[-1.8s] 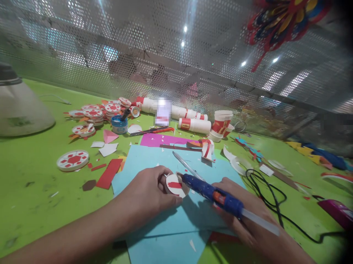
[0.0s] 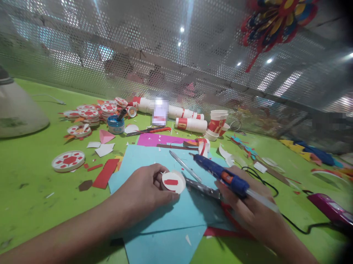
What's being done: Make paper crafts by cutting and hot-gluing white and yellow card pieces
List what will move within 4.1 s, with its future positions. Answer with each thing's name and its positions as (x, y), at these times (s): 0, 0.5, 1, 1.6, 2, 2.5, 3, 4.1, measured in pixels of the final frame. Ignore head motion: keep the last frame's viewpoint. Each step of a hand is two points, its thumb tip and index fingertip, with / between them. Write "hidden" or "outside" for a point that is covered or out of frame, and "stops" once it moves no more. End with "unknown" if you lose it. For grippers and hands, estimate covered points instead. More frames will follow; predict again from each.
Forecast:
round white card piece with red stripe: (173, 183) (175, 181) (179, 194) (179, 193) (179, 193) (173, 193) (168, 191) (178, 195)
blue hot glue gun: (223, 175) (243, 154) (212, 149) (207, 153) (213, 160) stops
left hand: (178, 194)/(174, 180) (179, 194)/(175, 176) (183, 210)/(180, 187) (181, 211)/(180, 189) (180, 211)/(179, 189) (178, 211)/(177, 194) (174, 209)/(171, 200) (182, 212)/(176, 194)
right hand: (222, 186)/(219, 180) (235, 164)/(237, 157) (214, 154)/(214, 148) (210, 158)/(210, 153) (225, 159)/(219, 154) (185, 193)/(183, 198) (177, 195)/(179, 198) (183, 182)/(184, 183)

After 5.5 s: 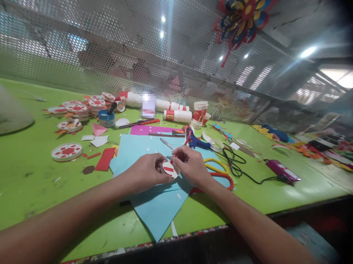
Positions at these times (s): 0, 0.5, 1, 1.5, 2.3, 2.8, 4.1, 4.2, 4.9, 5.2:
round white card piece with red stripe: (169, 169) (170, 169) (170, 170) (170, 170) (172, 161) (170, 152) (171, 162) (170, 162) (167, 159) (166, 160)
blue hot glue gun: (195, 141) (195, 141) (195, 141) (195, 141) (195, 141) (195, 141) (193, 139) (193, 141) (224, 120) (206, 142)
small red card strip: (172, 161) (173, 160) (174, 159) (173, 161) (180, 154) (181, 149) (182, 164) (182, 165) (177, 162) (177, 162)
left hand: (173, 178)/(167, 172) (172, 178)/(167, 172) (172, 178)/(167, 172) (173, 178)/(167, 172) (174, 171)/(177, 154) (171, 163)/(173, 144) (174, 172)/(177, 159) (174, 172)/(176, 159) (172, 169)/(172, 154) (171, 170)/(171, 156)
right hand: (173, 159)/(172, 157) (176, 158)/(172, 154) (174, 163)/(169, 155) (175, 160)/(171, 154) (179, 159)/(175, 153) (176, 154)/(176, 151) (196, 145)/(196, 140) (198, 146)/(196, 140) (218, 128)/(213, 126) (214, 149)/(208, 156)

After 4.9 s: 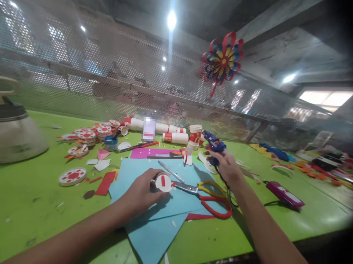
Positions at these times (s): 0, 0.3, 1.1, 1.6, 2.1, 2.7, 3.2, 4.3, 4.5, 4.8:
blue hot glue gun: (215, 144) (197, 165) (185, 182) (184, 183) (184, 181) (183, 182) (184, 182) (193, 170) (218, 150) (206, 158)
left hand: (167, 192)/(168, 177) (166, 193)/(167, 179) (165, 196)/(161, 186) (165, 195)/(160, 187) (165, 194)/(160, 187) (165, 194)/(160, 186) (165, 194)/(160, 186) (166, 193)/(158, 184) (165, 192)/(159, 183) (166, 192)/(163, 180)
right hand: (210, 152)/(206, 149) (204, 172)/(200, 179) (188, 189)/(192, 194) (187, 189)/(189, 193) (187, 189)/(190, 193) (186, 190)/(190, 195) (187, 189)/(189, 193) (195, 177)/(198, 183) (213, 157)/(213, 161) (203, 163)/(205, 158)

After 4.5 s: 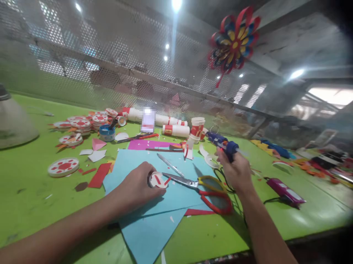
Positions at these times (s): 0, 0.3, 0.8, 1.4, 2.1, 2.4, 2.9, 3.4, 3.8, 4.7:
round white card piece with red stripe: (157, 180) (161, 177) (163, 178) (162, 180) (159, 183) (161, 182) (162, 181) (162, 180) (165, 182) (166, 184)
blue hot glue gun: (224, 144) (210, 152) (193, 160) (187, 156) stops
small red card strip: (167, 182) (171, 179) (173, 180) (172, 183) (172, 182) (172, 182) (171, 182) (172, 181) (175, 183) (177, 185)
small red card strip: hidden hidden hidden hidden hidden (166, 177) (170, 173) (175, 170) (169, 172) (169, 176)
left hand: (164, 186)/(157, 177) (165, 186)/(162, 173) (165, 189)/(166, 173) (166, 191)/(167, 172) (165, 191)/(161, 180) (166, 192)/(161, 179) (168, 192)/(162, 178) (168, 191)/(162, 177) (174, 192)/(165, 178) (175, 196)/(164, 182)
right hand: (217, 151)/(216, 155) (205, 156)/(208, 151) (196, 167)/(196, 159) (203, 160)/(200, 155) (164, 180)/(164, 184) (168, 176)/(166, 179) (169, 170)/(170, 170) (173, 166)/(172, 165) (168, 169)/(167, 165) (172, 173)/(166, 171)

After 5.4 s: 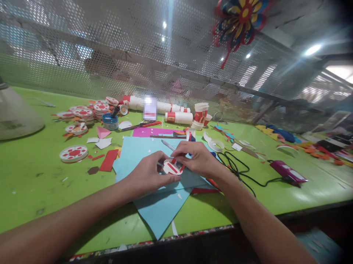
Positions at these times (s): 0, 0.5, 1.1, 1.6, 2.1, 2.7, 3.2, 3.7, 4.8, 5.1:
blue hot glue gun: (192, 138) (192, 138) (192, 138) (192, 138) (192, 138) (192, 138) (192, 138) (192, 138) (192, 138) (199, 147)
small red card strip: (182, 168) (181, 168) (183, 168) (183, 170) (182, 172) (182, 172) (183, 173) (183, 177) (181, 161) (181, 160)
left hand: (180, 178)/(170, 166) (180, 177)/(171, 166) (181, 177)/(171, 165) (181, 178)/(172, 165) (179, 179)/(172, 165) (179, 179)/(173, 164) (176, 180)/(176, 165) (177, 182)/(179, 164) (174, 171)/(171, 156) (174, 171)/(172, 156)
right hand: (178, 157)/(172, 160) (176, 158)/(170, 156) (182, 155)/(177, 154) (176, 160)/(176, 163) (177, 162)/(176, 166) (178, 165)/(175, 166) (179, 160)/(175, 161) (177, 162)/(176, 164) (195, 148)/(194, 153) (208, 156)/(204, 155)

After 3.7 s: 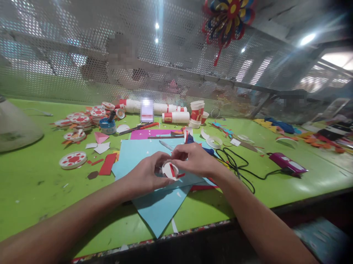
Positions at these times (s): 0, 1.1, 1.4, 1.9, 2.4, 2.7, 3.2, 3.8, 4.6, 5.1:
round white card piece with red stripe: (170, 170) (168, 161) (168, 160) (167, 161) (166, 158) (165, 158) (165, 159) stops
blue hot glue gun: (191, 141) (191, 141) (195, 144) (191, 145) (218, 117) (203, 129) (193, 142) (185, 144) stops
small red card strip: (180, 175) (178, 160) (178, 159) (177, 161) (175, 157) (175, 158) (174, 159) stops
left hand: (174, 181)/(176, 163) (172, 170)/(168, 156) (171, 170)/(169, 155) (170, 169)/(169, 156) (169, 167)/(167, 154) (169, 166)/(167, 154) (168, 168)/(167, 157) (169, 171)/(167, 159) (170, 169)/(168, 159) (171, 169)/(168, 160)
right hand: (174, 161)/(174, 164) (191, 146)/(191, 151) (206, 153)/(202, 152) (201, 154)/(196, 147) (214, 130)/(208, 130) (206, 139)/(206, 145) (204, 158)/(205, 165) (197, 157)/(202, 165) (195, 156)/(197, 163) (196, 158)/(195, 162)

